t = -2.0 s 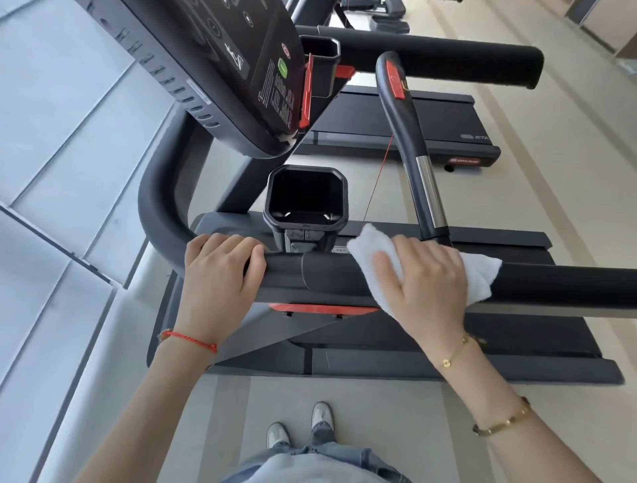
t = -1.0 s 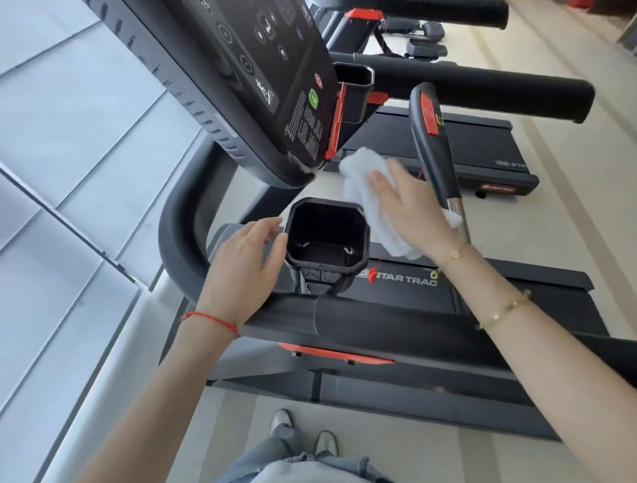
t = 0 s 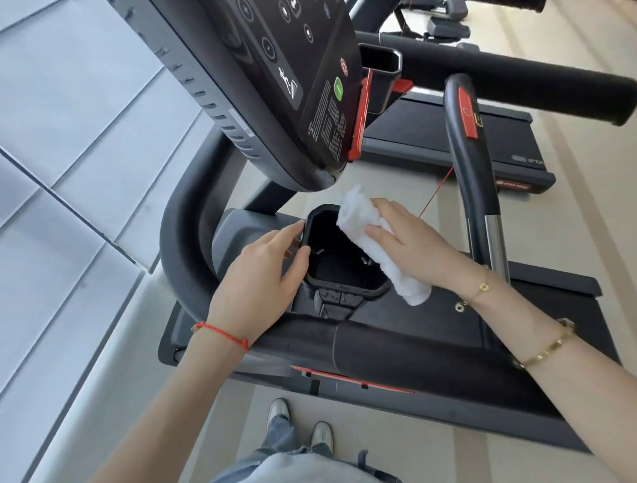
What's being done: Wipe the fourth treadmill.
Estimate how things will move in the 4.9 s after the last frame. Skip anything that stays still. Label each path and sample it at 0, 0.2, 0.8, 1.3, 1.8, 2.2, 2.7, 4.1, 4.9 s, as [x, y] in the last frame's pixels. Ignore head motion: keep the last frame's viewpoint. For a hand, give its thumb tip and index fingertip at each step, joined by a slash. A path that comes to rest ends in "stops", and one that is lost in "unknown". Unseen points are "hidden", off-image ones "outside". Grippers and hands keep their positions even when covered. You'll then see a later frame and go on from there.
white cleaning cloth: [376, 242] [354, 232] [376, 253] [331, 236] [362, 241] [378, 248] [389, 261] [369, 269] [372, 249]
right hand: [368, 221]/[360, 205] [346, 213]/[347, 208] [370, 230]/[365, 204] [329, 216]/[303, 200] [341, 220]/[333, 205] [366, 225]/[361, 204] [400, 254]/[372, 232] [344, 287]/[331, 268] [357, 225]/[334, 198]

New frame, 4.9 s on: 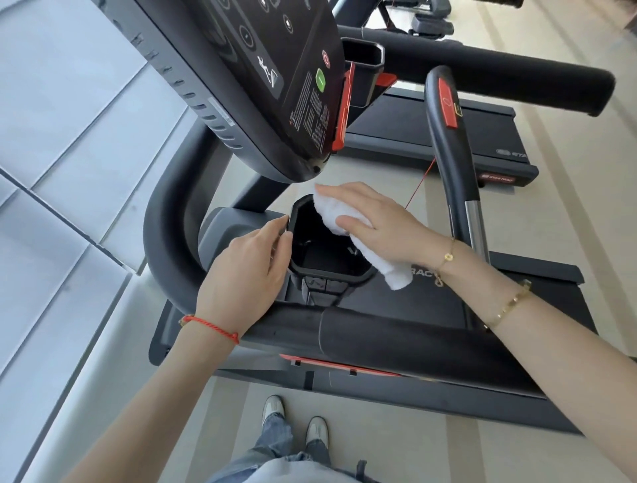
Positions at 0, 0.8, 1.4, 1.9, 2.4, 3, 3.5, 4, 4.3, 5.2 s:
white cleaning cloth: [356, 237] [364, 237] [359, 235] [363, 250] [362, 249] [362, 237] [362, 251] [363, 261] [355, 265] [344, 275]
left hand: [289, 233]/[290, 214] [291, 238]/[291, 213] [290, 238]/[290, 213] [292, 238]/[292, 211] [290, 238]/[292, 212] [290, 237]/[291, 213] [292, 230]/[293, 200] [301, 217]/[302, 189] [300, 218]/[303, 190] [291, 214]/[302, 193]
right hand: [341, 213]/[318, 187] [337, 209]/[332, 198] [329, 211]/[319, 193] [347, 230]/[357, 193] [345, 224]/[349, 189] [339, 210]/[327, 196] [347, 238]/[363, 196] [365, 243]/[375, 219] [360, 278]/[353, 230] [320, 278]/[344, 280]

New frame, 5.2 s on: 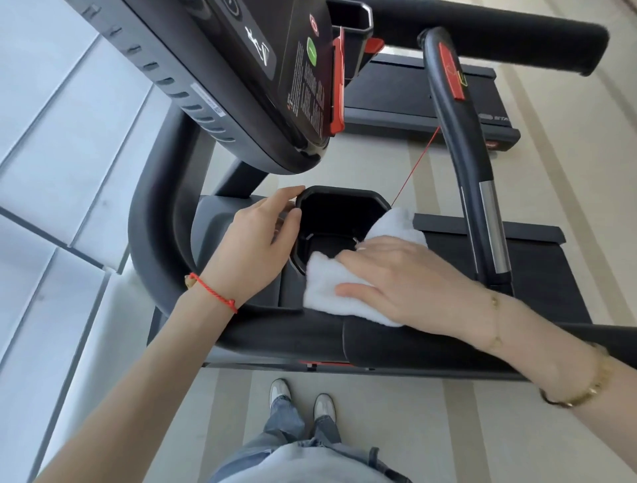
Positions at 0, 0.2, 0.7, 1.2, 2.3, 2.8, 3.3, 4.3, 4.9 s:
white cleaning cloth: [360, 274] [360, 266] [353, 267] [350, 265] [371, 253] [370, 247] [333, 218] [369, 232] [335, 217]
right hand: [336, 280]/[359, 278] [331, 276]/[362, 275] [322, 270]/[349, 275] [314, 267]/[345, 276] [366, 239]/[376, 216] [362, 220]/[373, 192] [329, 204]/[327, 182] [357, 204]/[360, 178] [319, 203]/[320, 182]

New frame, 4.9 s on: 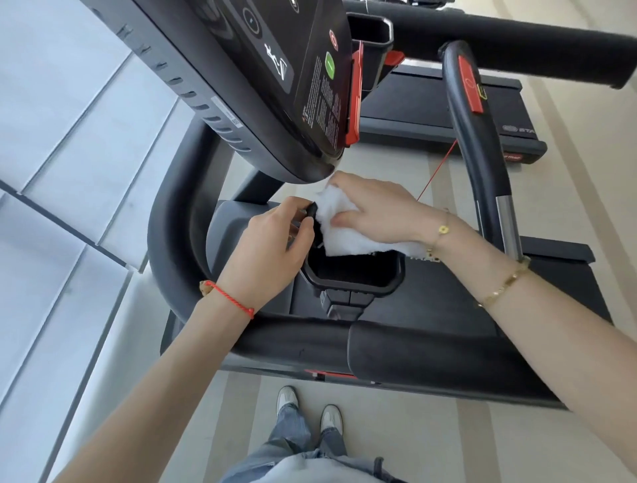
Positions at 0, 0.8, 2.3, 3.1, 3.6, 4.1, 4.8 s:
white cleaning cloth: [346, 227] [380, 258] [358, 276] [356, 276] [369, 241] [345, 224] [369, 234]
left hand: [307, 218]/[310, 205] [308, 218]/[311, 204] [266, 235]/[282, 219] [279, 226]/[291, 208] [308, 229]/[306, 198] [307, 232]/[310, 203] [306, 231]/[308, 203]
right hand: [331, 213]/[333, 192] [376, 246]/[395, 218] [298, 261]/[315, 270] [340, 290]/[356, 243] [369, 227]/[388, 188] [335, 205]/[343, 194] [370, 213]/[372, 188]

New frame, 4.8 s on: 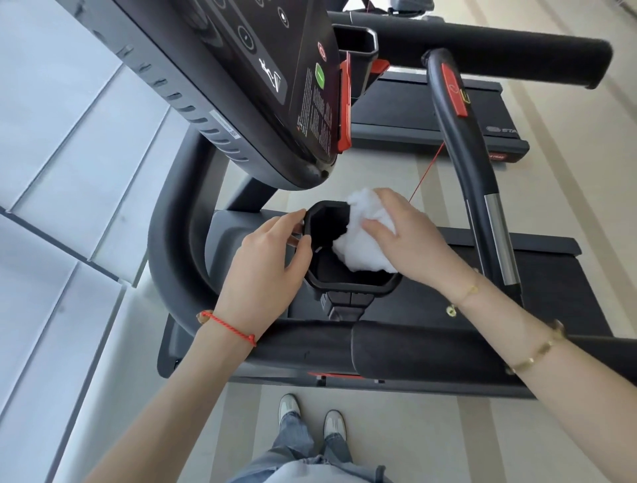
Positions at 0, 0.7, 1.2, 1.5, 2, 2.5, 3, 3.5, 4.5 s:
white cleaning cloth: [365, 236] [378, 263] [376, 241] [398, 279] [380, 283] [382, 280] [369, 221] [344, 228] [388, 261]
right hand: [365, 215]/[366, 191] [374, 252]/[391, 234] [381, 220]/[378, 203] [416, 251]/[383, 243] [364, 300]/[360, 273] [372, 286]/[370, 259] [371, 208]/[375, 185] [339, 226]/[324, 200] [384, 252]/[385, 218]

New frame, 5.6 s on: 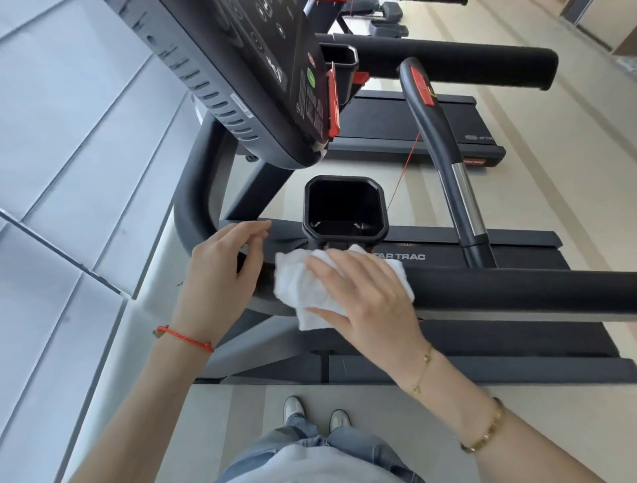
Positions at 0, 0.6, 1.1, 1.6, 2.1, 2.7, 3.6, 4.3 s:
white cleaning cloth: [333, 284] [359, 285] [465, 284] [592, 288] outside [629, 293] outside outside
left hand: [253, 239]/[268, 225] [304, 261]/[315, 263] [381, 272]/[382, 269] [515, 282]/[506, 275] [559, 277]/[555, 275] [581, 276]/[578, 278] outside outside
right hand: [309, 294]/[316, 257] [347, 286]/[364, 255] [457, 274]/[464, 265] [595, 270]/[596, 284] outside outside/[636, 269] outside outside

